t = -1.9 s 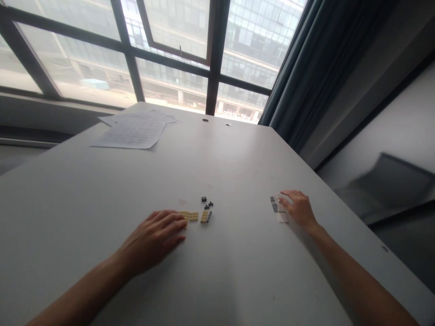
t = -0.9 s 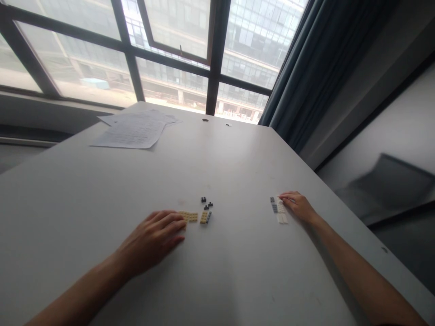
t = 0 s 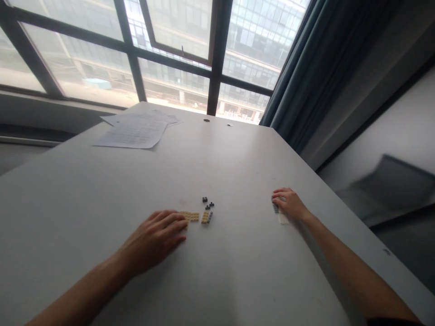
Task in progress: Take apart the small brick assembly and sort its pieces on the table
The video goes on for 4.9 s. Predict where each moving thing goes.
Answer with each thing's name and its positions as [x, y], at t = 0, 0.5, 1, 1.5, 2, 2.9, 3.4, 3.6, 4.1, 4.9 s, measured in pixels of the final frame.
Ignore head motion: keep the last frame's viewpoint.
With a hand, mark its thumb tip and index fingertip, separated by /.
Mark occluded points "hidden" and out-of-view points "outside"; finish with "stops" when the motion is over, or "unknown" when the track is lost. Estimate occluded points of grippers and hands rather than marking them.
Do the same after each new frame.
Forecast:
tan flat brick plates: [190, 217] [190, 217] [190, 217] [195, 218] [203, 219] hidden hidden [249, 210] stops
tan and gray brick: [207, 217] [207, 217] [207, 217] [208, 215] [227, 219] [262, 205] stops
small black brick: [208, 207] [208, 207] [208, 207] [208, 207] [208, 207] [208, 207] [208, 207] [208, 208] [208, 208] [247, 196]
small black brick: [212, 204] [212, 204] [212, 204] [212, 204] [212, 204] [212, 204] [212, 204] [212, 204] [212, 205] [260, 195]
left hand: [181, 236]/[187, 227] [181, 236]/[188, 228] [182, 237]/[190, 224] [185, 265]/[197, 221] [199, 262]/[205, 220] unknown
right hand: [274, 199]/[272, 199] [271, 197]/[267, 193] [206, 239]/[206, 220] [200, 246]/[203, 222] [222, 248]/[221, 225] [264, 216]/[259, 209] [267, 215]/[262, 206] [260, 213]/[255, 205] [215, 213]/[211, 205] [269, 194]/[259, 194]

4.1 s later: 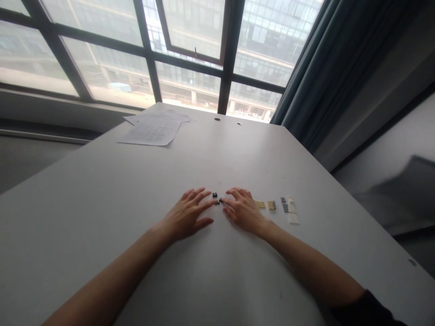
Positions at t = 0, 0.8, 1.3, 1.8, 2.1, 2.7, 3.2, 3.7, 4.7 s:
black square brick: [215, 195] [215, 195] [215, 195] [215, 195] [215, 195] [215, 195] [231, 192] [247, 200] [279, 216]
small black brick: [217, 203] [256, 193] [268, 195] stops
small black brick: [222, 200] [269, 193] [272, 195] stops
left hand: [210, 217]/[216, 201] [257, 205]/[255, 193] [270, 207]/[266, 196] [254, 200]/[254, 185] [224, 187]/[224, 176] [209, 200]/[215, 191] [230, 197]/[233, 194] [257, 240]/[254, 237] [211, 208]/[213, 207]
right hand: [224, 208]/[221, 200] [278, 193]/[268, 192] [279, 196]/[270, 196] [275, 208]/[274, 198] [273, 209]/[272, 200] [276, 208]/[275, 197] [289, 206]/[288, 199] [273, 232]/[270, 225] [282, 219]/[277, 215]

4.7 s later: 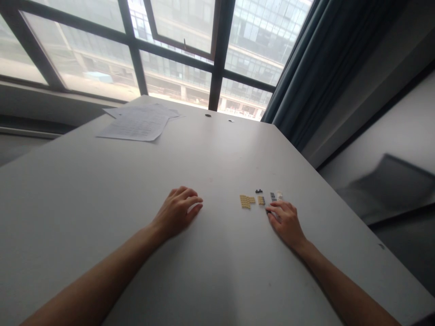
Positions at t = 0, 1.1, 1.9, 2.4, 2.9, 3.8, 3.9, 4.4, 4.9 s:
left hand: [201, 205]/[203, 204] [198, 208]/[201, 206] [198, 209]/[201, 207] [199, 209]/[201, 208] [198, 209]/[201, 207] [198, 209]/[201, 208] [198, 208]/[201, 208] [141, 170]/[139, 159] outside/[196, 243]
right hand: [271, 213]/[266, 210] [264, 194]/[258, 194] [265, 195]/[258, 193] [264, 196]/[257, 194] [281, 192]/[274, 188] [284, 210]/[280, 208] [291, 207]/[288, 207] [316, 197]/[311, 192] [236, 318]/[212, 246]

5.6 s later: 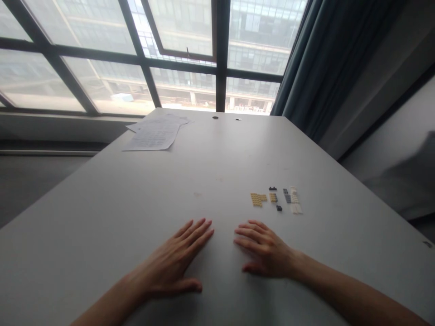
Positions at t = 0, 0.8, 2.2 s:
tan flat brick plates: [257, 199] [221, 205] hidden
small black brick: [271, 189] [225, 187] hidden
gray flat brick plates: [287, 196] hidden [159, 199]
white flat brick plates: [295, 201] hidden [167, 198]
left hand: [200, 294]/[215, 233] [199, 242]/[197, 201] [166, 209]/[163, 188]
right hand: [247, 274]/[235, 241] [227, 219]/[224, 194] [174, 206]/[176, 190]

